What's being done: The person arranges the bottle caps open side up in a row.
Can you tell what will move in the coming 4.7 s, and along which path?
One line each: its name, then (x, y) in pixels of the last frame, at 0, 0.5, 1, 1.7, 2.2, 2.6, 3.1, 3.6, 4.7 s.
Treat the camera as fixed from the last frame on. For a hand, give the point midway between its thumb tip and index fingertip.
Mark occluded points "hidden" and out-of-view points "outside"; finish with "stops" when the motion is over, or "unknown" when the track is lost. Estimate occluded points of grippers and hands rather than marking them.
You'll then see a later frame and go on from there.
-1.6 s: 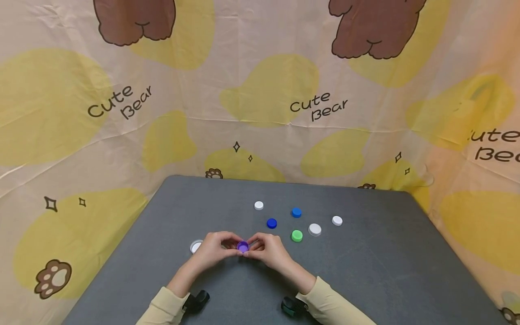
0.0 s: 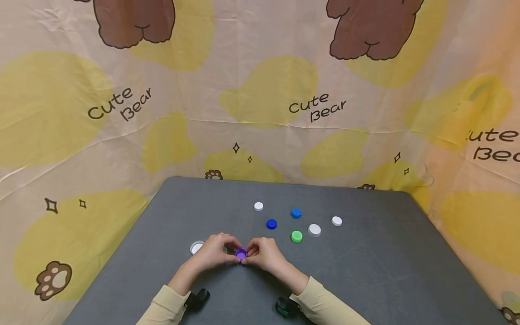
left hand: (238, 256) (238, 256) (237, 256) (242, 243) (252, 229) (259, 223) (265, 220) (266, 223) (266, 225)
right hand: (241, 258) (240, 257) (239, 257) (250, 247) (262, 231) (271, 222) (276, 220) (273, 225) (270, 226)

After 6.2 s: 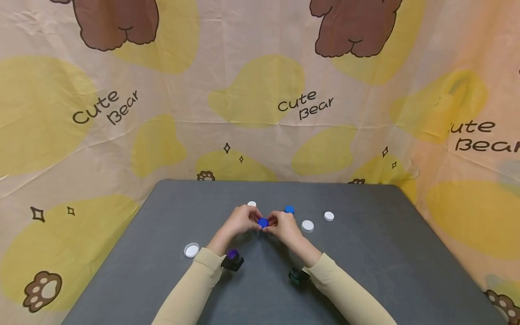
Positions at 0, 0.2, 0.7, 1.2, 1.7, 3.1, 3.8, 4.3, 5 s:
dark blue bottle cap: (263, 222) (262, 226) (262, 230) (260, 236) (260, 239) (257, 241) stops
left hand: (259, 225) (259, 228) (258, 232) (256, 238) (256, 242) (252, 245) stops
right hand: (262, 226) (261, 229) (260, 233) (258, 239) (258, 243) (256, 242) (256, 243) (257, 243) (252, 244)

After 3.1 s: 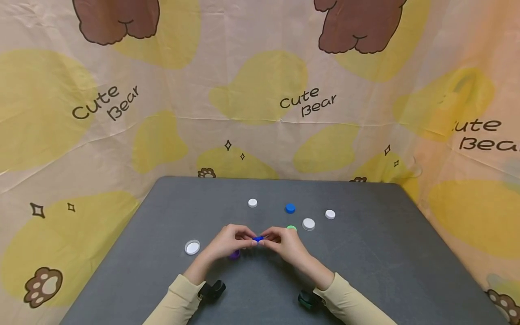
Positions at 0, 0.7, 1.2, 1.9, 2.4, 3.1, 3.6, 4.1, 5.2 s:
dark blue bottle cap: (258, 239) (258, 241) (258, 241) (255, 241) (256, 242) (255, 248) (254, 250) (253, 253) (252, 255)
left hand: (254, 243) (255, 241) (254, 241) (252, 242) (252, 244) (251, 249) stops
right hand: (257, 240) (257, 241) (258, 241) (253, 242) (253, 246) (253, 251) (253, 254) (253, 256) (254, 250)

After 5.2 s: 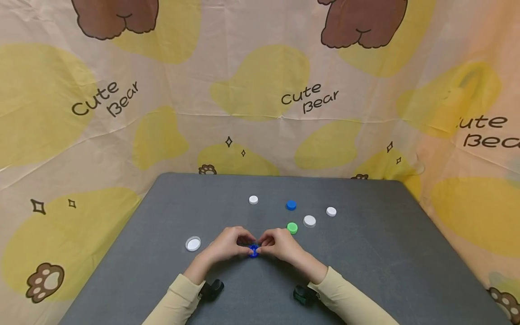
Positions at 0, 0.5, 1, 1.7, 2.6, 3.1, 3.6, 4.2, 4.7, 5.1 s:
small white bottle cap: (253, 200) (253, 200) (253, 200) (253, 200) (254, 200) (254, 197) (255, 196) (257, 204) (258, 211) (259, 215)
left hand: (252, 248) (248, 223) (249, 204) (247, 200) (249, 203) (249, 201) (250, 199) (252, 206) (251, 213) (254, 217)
right hand: (255, 248) (258, 222) (258, 205) (257, 201) (253, 203) (253, 201) (254, 199) (255, 207) (256, 214) (257, 218)

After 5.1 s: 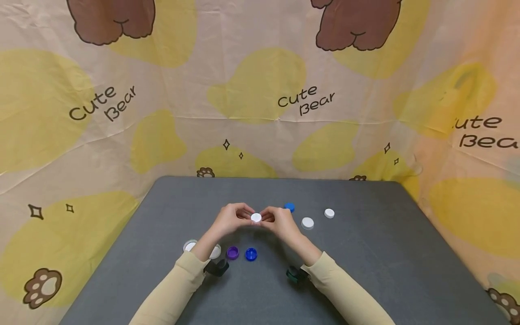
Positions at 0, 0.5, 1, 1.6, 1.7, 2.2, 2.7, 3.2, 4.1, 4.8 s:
small white bottle cap: (256, 218) (258, 226) (262, 233) (266, 239) (267, 239) (269, 241) stops
left hand: (252, 219) (256, 229) (261, 236) (264, 243) (265, 243) (266, 245) (265, 245) (266, 241) (268, 246) (269, 246)
right hand: (254, 221) (258, 229) (262, 236) (264, 243) (265, 243) (267, 244) stops

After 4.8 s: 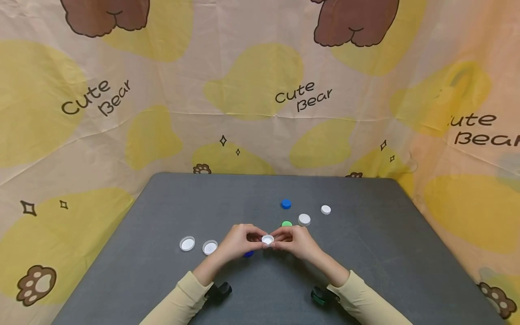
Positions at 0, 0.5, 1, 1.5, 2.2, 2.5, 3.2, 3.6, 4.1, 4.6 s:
small white bottle cap: (267, 239) (267, 242) (266, 245) (266, 247) stops
left hand: (265, 243) (264, 245) (263, 248) (263, 250) (263, 251) (262, 252) (262, 252) (263, 248) (270, 232) (279, 225)
right hand: (267, 242) (266, 245) (264, 249) (265, 250) (265, 252) (265, 252) (265, 253) (268, 251) (275, 240) (285, 231)

